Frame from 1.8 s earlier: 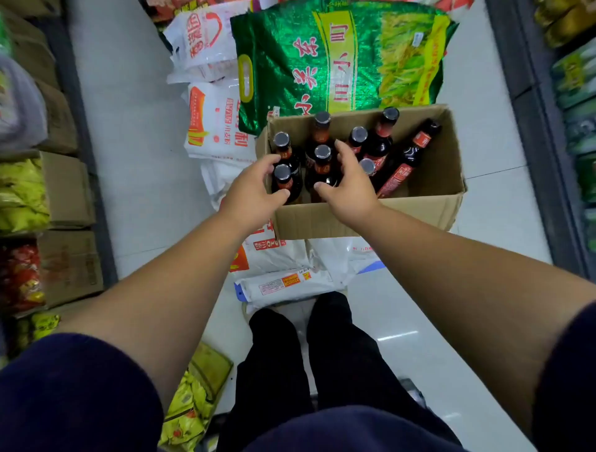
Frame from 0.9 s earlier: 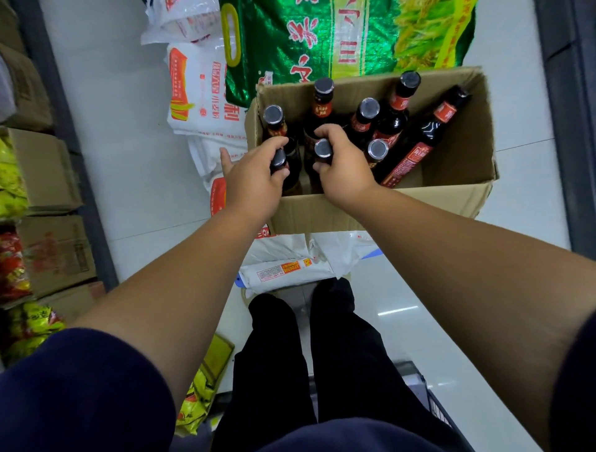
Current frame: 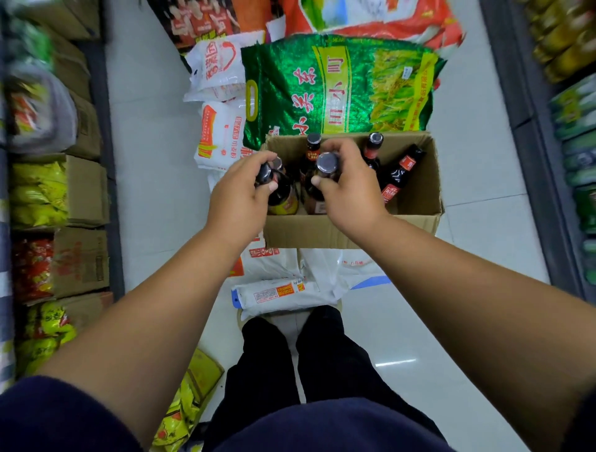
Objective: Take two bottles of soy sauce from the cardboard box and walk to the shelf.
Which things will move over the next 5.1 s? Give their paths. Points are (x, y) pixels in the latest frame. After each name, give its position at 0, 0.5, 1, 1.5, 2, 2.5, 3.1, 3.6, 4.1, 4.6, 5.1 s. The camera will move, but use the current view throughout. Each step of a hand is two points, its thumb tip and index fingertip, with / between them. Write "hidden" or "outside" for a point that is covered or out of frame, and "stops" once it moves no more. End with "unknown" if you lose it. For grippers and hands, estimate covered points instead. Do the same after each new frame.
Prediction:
dark soy sauce bottle with yellow label: (278, 191) (75, 272) outside hidden hidden hidden hidden hidden hidden hidden outside
dark soy sauce bottle with white and red label: (319, 187) (131, 228) outside hidden hidden hidden hidden hidden hidden outside outside
left hand: (271, 182)/(275, 154) (36, 258)/outside unknown
right hand: (317, 179)/(322, 149) (85, 209)/(26, 139) unknown

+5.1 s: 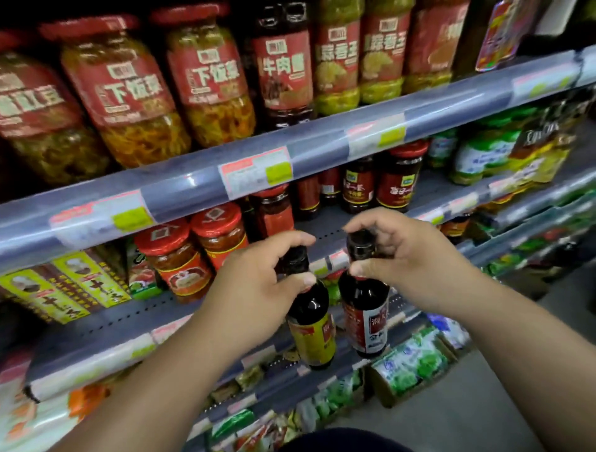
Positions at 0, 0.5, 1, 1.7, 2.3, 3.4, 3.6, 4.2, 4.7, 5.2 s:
dark soy sauce bottle with yellow label: (308, 314) (386, 246) (488, 199) (576, 156) outside outside outside outside outside outside
dark soy sauce bottle with white and red label: (364, 300) (429, 238) (528, 183) outside outside outside outside outside outside outside
left hand: (314, 275)/(321, 240) (392, 218)/(400, 179) (478, 174)/(485, 142) (571, 136)/(569, 109) outside outside outside outside outside outside
right hand: (347, 268)/(343, 231) (417, 209)/(420, 175) (505, 165)/(505, 134) outside outside outside outside outside outside outside

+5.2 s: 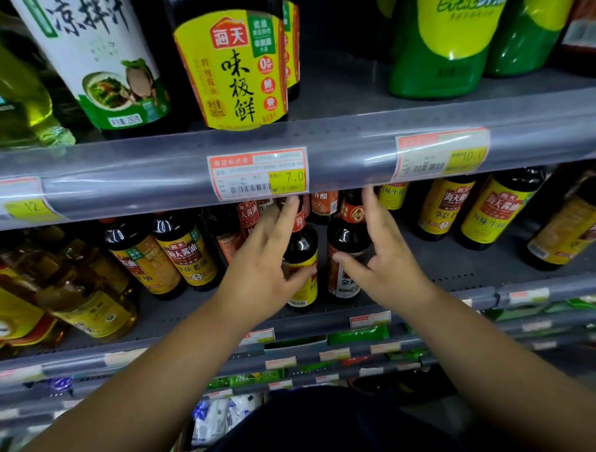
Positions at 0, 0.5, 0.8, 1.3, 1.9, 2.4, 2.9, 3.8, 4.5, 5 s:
dark soy sauce bottle with yellow label: (300, 258) (298, 256) (298, 253) (286, 248) (284, 244) (285, 242) (291, 225) (294, 214) stops
dark soy sauce bottle with white and red label: (347, 249) (349, 247) (346, 245) (343, 244) (340, 240) (339, 238) (338, 223) (335, 212) stops
left hand: (316, 269)/(294, 194) (312, 281)/(283, 219) (323, 285)/(275, 223) (299, 276)/(267, 216) (301, 277)/(275, 229) (299, 276)/(272, 228) (302, 258)/(275, 213) (303, 240)/(277, 202) (302, 238)/(274, 196) (307, 249)/(271, 197)
right hand: (334, 253)/(360, 182) (337, 274)/(366, 213) (332, 277)/(360, 220) (333, 279)/(355, 221) (331, 278)/(353, 221) (328, 278)/(353, 222) (329, 257)/(353, 206) (328, 238)/(347, 193) (330, 235)/(348, 190) (330, 247)/(358, 195)

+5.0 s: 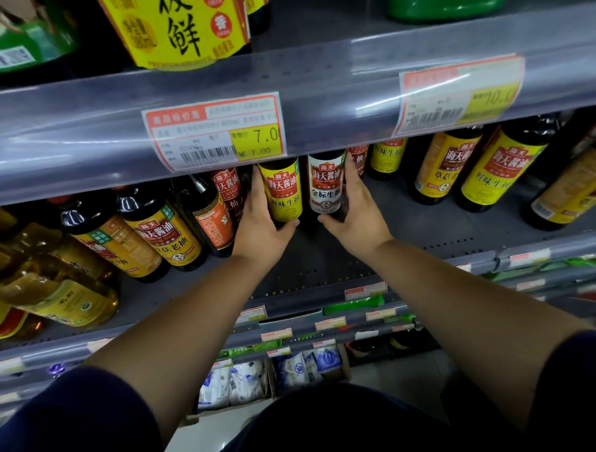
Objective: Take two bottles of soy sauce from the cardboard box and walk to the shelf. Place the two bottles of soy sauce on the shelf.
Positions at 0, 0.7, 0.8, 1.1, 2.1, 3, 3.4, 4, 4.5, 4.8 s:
left hand: (297, 220)/(252, 165) (211, 316)/(207, 281) (185, 342)/(170, 298) (81, 430)/(60, 399) outside outside outside outside outside outside
right hand: (321, 218)/(351, 158) (246, 313)/(237, 254) (212, 335)/(197, 274) (83, 425)/(63, 367) outside outside outside outside outside outside

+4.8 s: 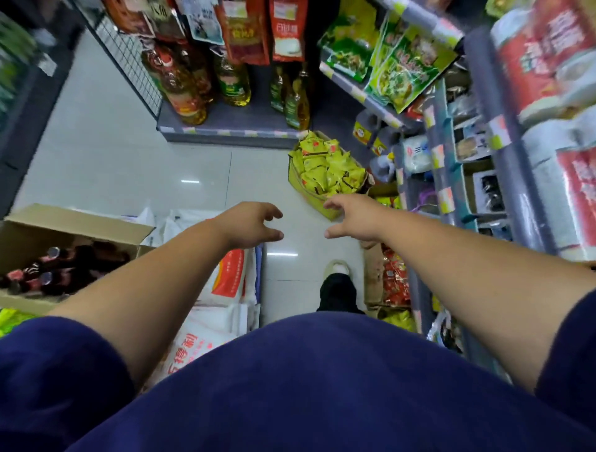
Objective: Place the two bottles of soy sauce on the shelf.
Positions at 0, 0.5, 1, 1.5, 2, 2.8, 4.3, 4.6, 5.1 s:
dark soy sauce bottle with white and red label: (109, 284) (109, 284) (109, 284) (109, 284) (109, 284) (109, 284) (109, 284) (112, 272) (112, 263)
dark soy sauce bottle with white and red label: (74, 256) (74, 256) (74, 256) (74, 256) (74, 256) (74, 256) (74, 256) (86, 254) (86, 252)
left hand: (281, 235)/(280, 215) (271, 126)/(262, 116) (183, 84)/(175, 79) (98, 107)/(82, 113) (91, 145)/(76, 167) (79, 205)/(72, 233) (109, 264)/(98, 297) (112, 266)/(98, 285) (107, 262)/(90, 278)
right hand: (324, 236)/(324, 204) (306, 121)/(298, 101) (218, 68)/(206, 52) (121, 87)/(98, 87) (86, 121)/(56, 139) (59, 185)/(37, 213) (71, 245)/(54, 269) (76, 250)/(68, 272) (71, 249)/(65, 272)

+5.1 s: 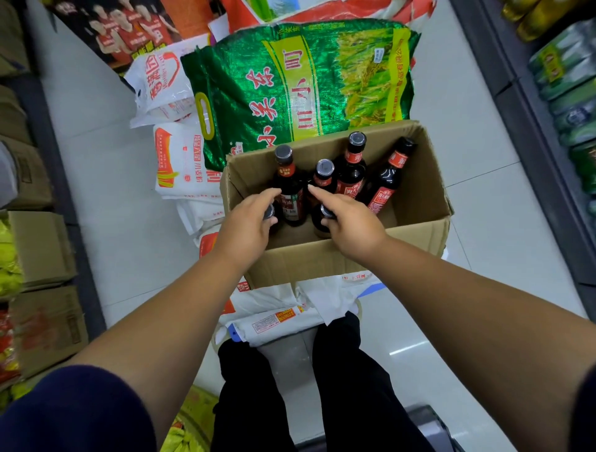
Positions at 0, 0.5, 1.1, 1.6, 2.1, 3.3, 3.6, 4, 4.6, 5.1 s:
dark soy sauce bottle with white and red label: (271, 219) (239, 250) (30, 416) (33, 377) (92, 284) (157, 253) hidden hidden hidden hidden
dark soy sauce bottle with white and red label: (323, 220) (308, 222) (280, 247) (268, 252) (274, 224) (289, 213) (243, 202) hidden hidden hidden
left hand: (270, 217)/(277, 189) (255, 220)/(259, 180) (191, 249)/(193, 203) (188, 225)/(179, 175) (227, 221)/(202, 176) (252, 235)/(202, 158) (178, 237)/outside unknown
right hand: (333, 216)/(313, 183) (316, 217)/(299, 173) (300, 230)/(276, 181) (281, 225)/(261, 179) (267, 211)/(271, 162) (268, 230)/(296, 143) (204, 223)/(256, 36) unknown

